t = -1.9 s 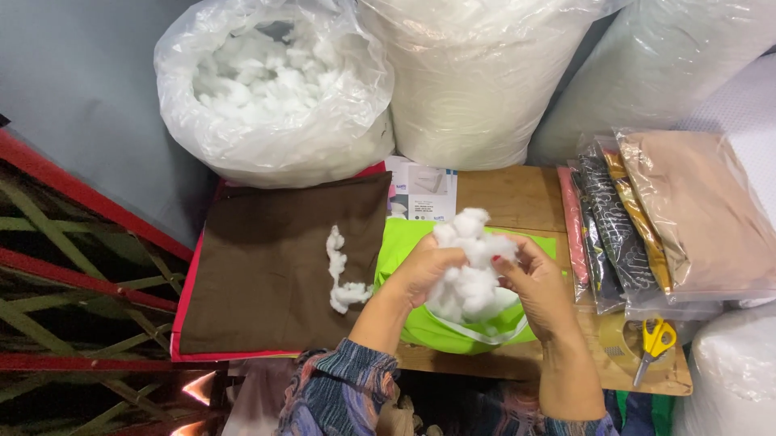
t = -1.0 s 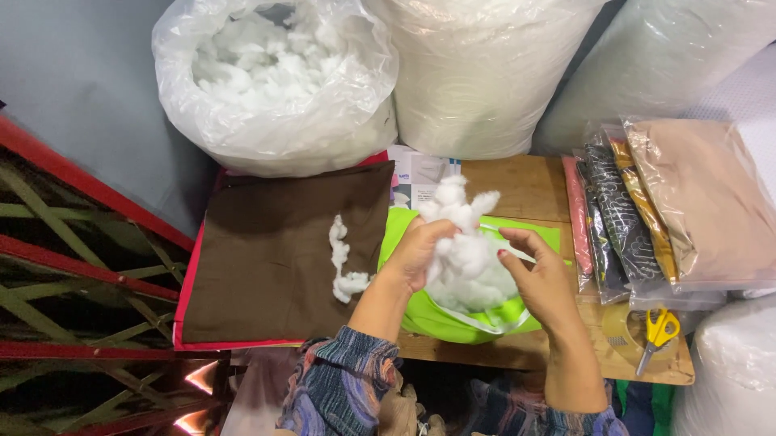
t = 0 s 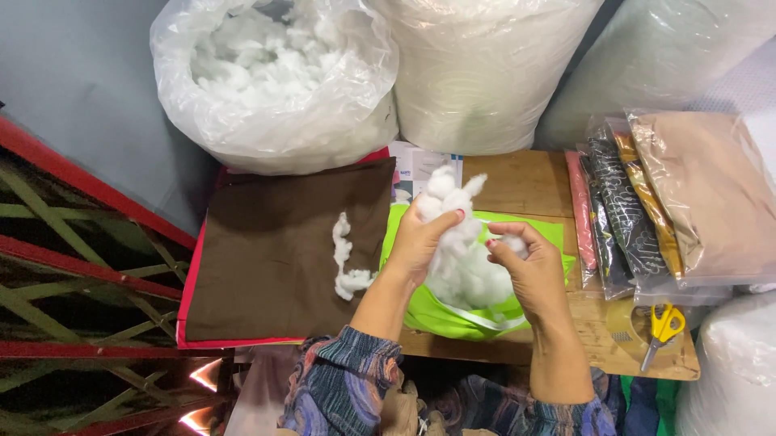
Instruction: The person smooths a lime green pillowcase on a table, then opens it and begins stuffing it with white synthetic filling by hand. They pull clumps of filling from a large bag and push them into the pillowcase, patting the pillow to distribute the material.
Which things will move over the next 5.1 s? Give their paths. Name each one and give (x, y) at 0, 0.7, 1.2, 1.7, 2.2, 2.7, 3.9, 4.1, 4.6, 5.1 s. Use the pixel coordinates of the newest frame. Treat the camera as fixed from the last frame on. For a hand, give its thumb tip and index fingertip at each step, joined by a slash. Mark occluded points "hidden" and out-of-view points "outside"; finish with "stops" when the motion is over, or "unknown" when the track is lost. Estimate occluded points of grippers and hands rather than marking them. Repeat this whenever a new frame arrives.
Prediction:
large clump of white filling: (452, 216) (469, 229) (462, 222) (480, 230) (441, 213) (433, 208) (480, 240) (492, 236) (515, 231) (456, 227)
left hand: (469, 214)/(452, 191) (472, 212)/(459, 200) (469, 211)/(457, 204) (484, 224)/(474, 218) (440, 197)/(433, 188) (429, 192)/(422, 182) (488, 212)/(489, 209) (488, 215)/(484, 218) (466, 203)/(460, 209) (436, 195)/(432, 202)
right hand: (488, 243)/(495, 225) (509, 240)/(512, 234) (506, 257)/(526, 217) (505, 245)/(514, 230) (519, 244)/(522, 236) (435, 282)/(442, 274) (488, 256)/(487, 236) (516, 242)/(511, 234) (571, 223)/(568, 220) (498, 277)/(498, 260)

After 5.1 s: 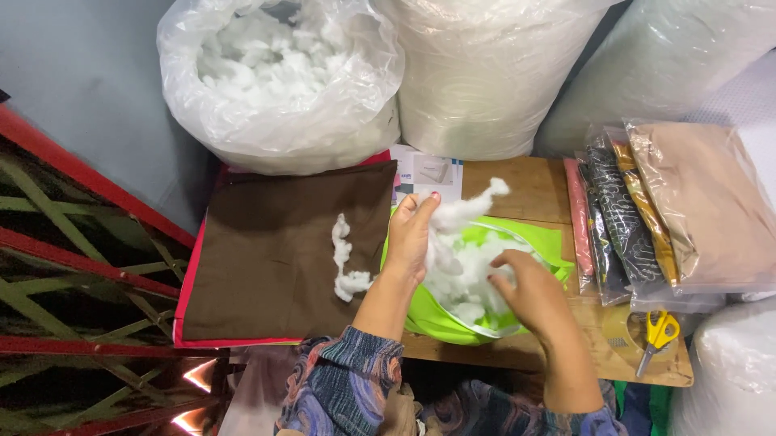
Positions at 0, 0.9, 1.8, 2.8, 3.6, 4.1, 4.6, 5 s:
large clump of white filling: (452, 230) (478, 260) (447, 247) (448, 250) (441, 245) (435, 237) (444, 242) (471, 252)
left hand: (433, 198)/(429, 205) (485, 225)/(478, 224) (445, 209)/(442, 206) (459, 224)/(454, 206) (445, 221)/(433, 202) (434, 211)/(425, 196) (443, 215)/(434, 201) (470, 222)/(462, 213)
right hand: (493, 280)/(493, 263) (497, 275)/(502, 227) (529, 256)/(521, 242) (475, 259)/(473, 236) (486, 302)/(483, 275) (472, 263)/(479, 236) (454, 265)/(455, 246) (475, 260)/(481, 234)

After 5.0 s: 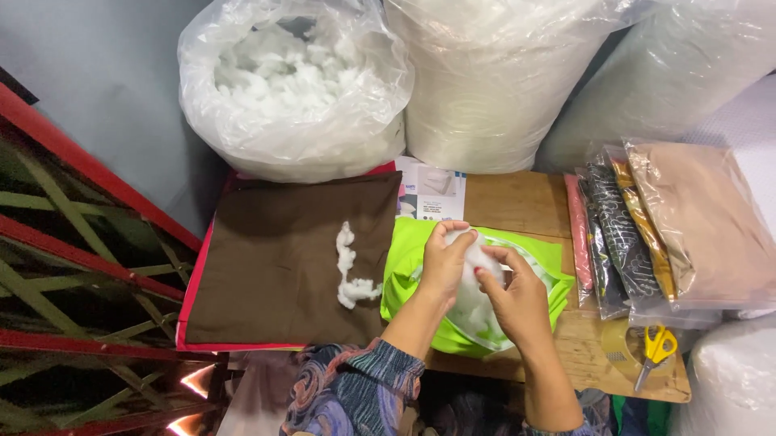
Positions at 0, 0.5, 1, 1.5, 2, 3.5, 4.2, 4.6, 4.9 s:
large clump of white filling: (475, 264) (503, 257) (513, 253) (502, 258) hidden hidden hidden hidden hidden
left hand: (474, 235)/(466, 226) (480, 238)/(472, 226) (493, 255)/(487, 247) (482, 268)/(486, 255) (457, 292)/(457, 282) (455, 268)/(466, 265) (435, 290)/(432, 287) (479, 304)/(477, 265) (462, 311)/(457, 276)
right hand: (479, 272)/(485, 247) (536, 261)/(538, 245) (541, 249)/(548, 242) (520, 261)/(525, 256) (483, 301)/(486, 279) (468, 317)/(464, 303) (485, 309)/(472, 295) (484, 318)/(482, 269) (480, 327)/(471, 277)

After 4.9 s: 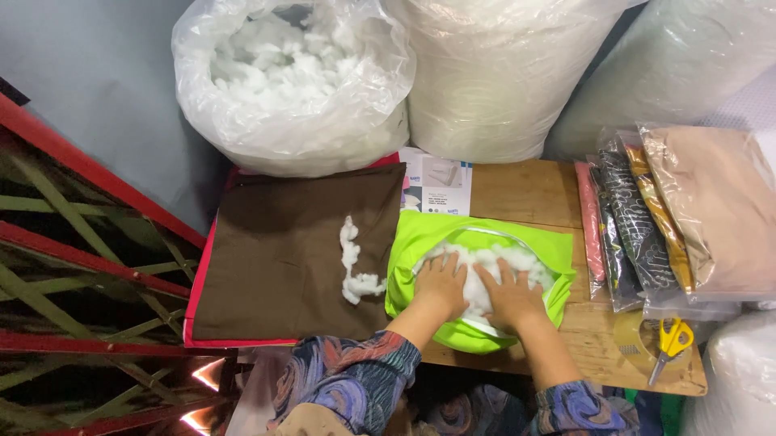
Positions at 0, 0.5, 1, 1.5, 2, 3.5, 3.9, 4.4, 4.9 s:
long strip of white filling: (350, 264) (350, 264) (350, 264) (350, 264) (350, 264) (350, 264) (347, 271) (408, 246) (494, 238)
left hand: (468, 302)/(462, 267) (482, 287)/(472, 266) (473, 289)/(460, 257) (479, 293)/(486, 261) (455, 311)/(466, 274) (402, 228)/(401, 215) (355, 259)/(360, 251) (413, 232)/(416, 237) (475, 241)/(484, 248)
right hand: (486, 319)/(477, 268) (515, 272)/(512, 244) (473, 282)/(478, 259) (518, 303)/(499, 268) (516, 282)/(519, 286) (453, 268)/(450, 245) (373, 300)/(374, 301) (443, 255)/(445, 241) (535, 234)/(537, 220)

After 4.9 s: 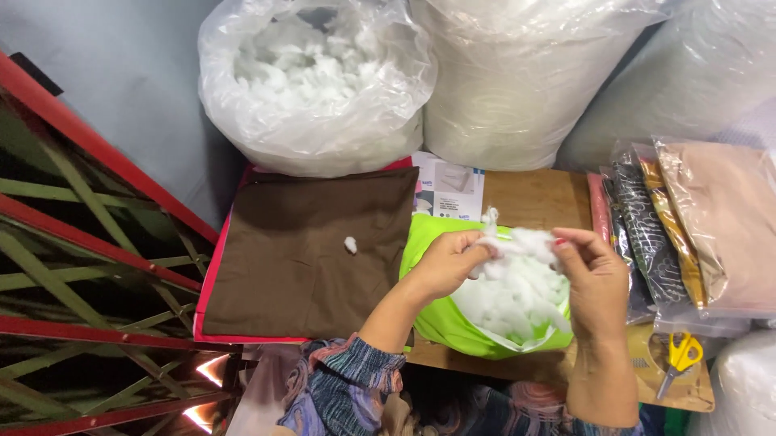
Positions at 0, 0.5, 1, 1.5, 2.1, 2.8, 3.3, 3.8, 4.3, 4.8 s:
long strip of white filling: (519, 246) (485, 230) (503, 269) (514, 269) hidden hidden hidden hidden hidden hidden
left hand: (492, 249)/(500, 255) (474, 235)/(481, 243) (492, 283)/(495, 254) (500, 280)/(500, 253) (498, 298)/(502, 293) (472, 284)/(471, 264) (464, 282)/(464, 277) (476, 292)/(471, 274) (468, 307)/(470, 301) (483, 293)/(489, 288)
right hand: (553, 244)/(555, 231) (614, 254)/(617, 244) (542, 270)/(545, 235) (512, 285)/(515, 254) (515, 314)/(512, 301) (538, 273)/(540, 265) (497, 286)/(502, 265) (506, 290)/(507, 255) (480, 320)/(479, 285) (496, 302)/(489, 270)

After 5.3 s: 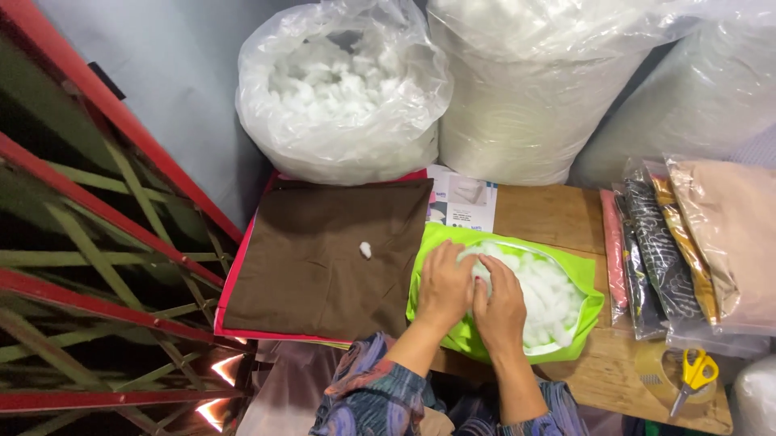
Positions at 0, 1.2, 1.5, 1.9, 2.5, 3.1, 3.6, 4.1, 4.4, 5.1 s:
small tuft of white filling: (365, 249) (400, 239) hidden hidden hidden hidden hidden hidden hidden hidden
left hand: (469, 268)/(472, 260) (408, 242)/(415, 227) (506, 279)/(515, 267) (504, 313)/(499, 287) (503, 284)/(502, 284) (484, 296)/(490, 276) (493, 290)/(487, 265) (501, 295)/(507, 275) (481, 337)/(503, 294) (502, 284)/(506, 259)
right hand: (481, 279)/(481, 258) (412, 250)/(406, 236) (510, 292)/(516, 266) (503, 319)/(504, 291) (513, 303)/(509, 278) (498, 307)/(497, 275) (497, 288)/(501, 265) (511, 293)/(509, 267) (495, 336)/(508, 287) (529, 288)/(530, 265)

